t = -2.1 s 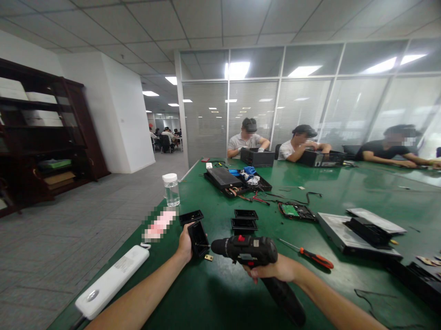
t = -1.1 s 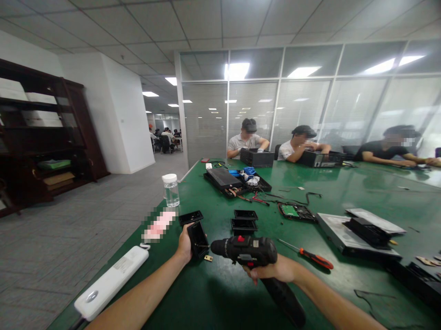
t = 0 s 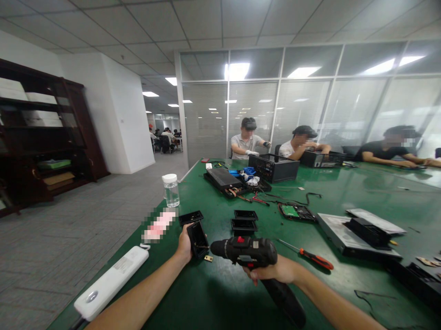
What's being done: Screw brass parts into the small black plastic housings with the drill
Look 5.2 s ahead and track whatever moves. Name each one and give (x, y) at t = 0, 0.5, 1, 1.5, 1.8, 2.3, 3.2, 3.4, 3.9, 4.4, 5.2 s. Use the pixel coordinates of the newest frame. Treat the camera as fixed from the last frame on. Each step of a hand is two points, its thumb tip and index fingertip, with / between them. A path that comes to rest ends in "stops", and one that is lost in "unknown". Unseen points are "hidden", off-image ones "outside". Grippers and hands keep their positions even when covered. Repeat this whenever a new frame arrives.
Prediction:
right hand: (255, 279)/(248, 273) (256, 277)/(246, 272) (256, 277)/(245, 271) (259, 280)/(250, 276) (259, 278)/(250, 273) (260, 271)/(250, 273) (260, 278)/(252, 276) (261, 277)/(252, 274) (262, 278)/(254, 275) (260, 278)/(254, 277) (256, 279)/(248, 276)

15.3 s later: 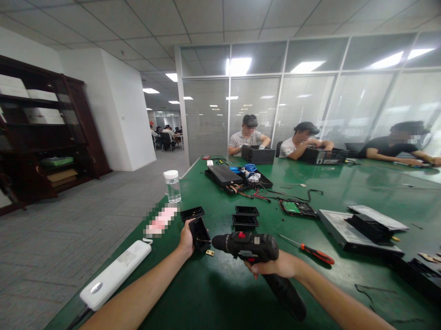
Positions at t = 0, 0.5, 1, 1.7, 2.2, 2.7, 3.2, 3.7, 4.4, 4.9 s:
black and red cordless drill: (257, 251) (257, 251) (257, 251) (257, 251) (257, 252) (257, 252) (257, 251) (257, 251) (260, 249) (287, 276)
right hand: (255, 272)/(249, 269) (256, 271)/(248, 269) (255, 271)/(249, 271) (256, 271)/(246, 265) (255, 271)/(245, 267) (251, 268)/(244, 265) (257, 273)/(247, 269) (256, 272)/(248, 266) (260, 266)/(248, 261) (296, 301)/(279, 246)

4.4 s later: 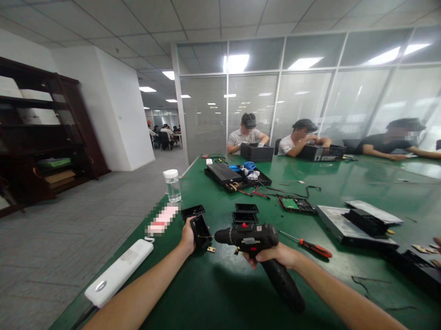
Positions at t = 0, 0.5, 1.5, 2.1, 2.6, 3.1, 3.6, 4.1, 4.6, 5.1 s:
black and red cordless drill: (260, 244) (286, 269) (301, 280) stops
small black plastic housing: (201, 232) (199, 231) (208, 236) (210, 236) (209, 237) (209, 234) (216, 234) (215, 231) (214, 222) (209, 220)
small flat brass plate: hidden hidden (210, 250) hidden hidden (212, 246) (216, 242) (220, 237) (224, 233) (220, 239)
left hand: (195, 218)/(201, 221) (195, 216)/(202, 221) (208, 216)/(216, 224) (210, 219)/(215, 230) (206, 218)/(212, 228) (206, 217)/(214, 223) (211, 217)/(219, 221) (210, 216)/(218, 221) (197, 213)/(213, 212) (192, 212)/(207, 210)
right hand: (260, 260)/(249, 256) (295, 293)/(278, 241) (237, 256)/(225, 246) (209, 244)/(211, 244) (220, 236)/(221, 235) (242, 240)/(240, 237) (220, 259)/(215, 244) (221, 265)/(218, 242) (222, 244)/(220, 248) (222, 244)/(221, 252)

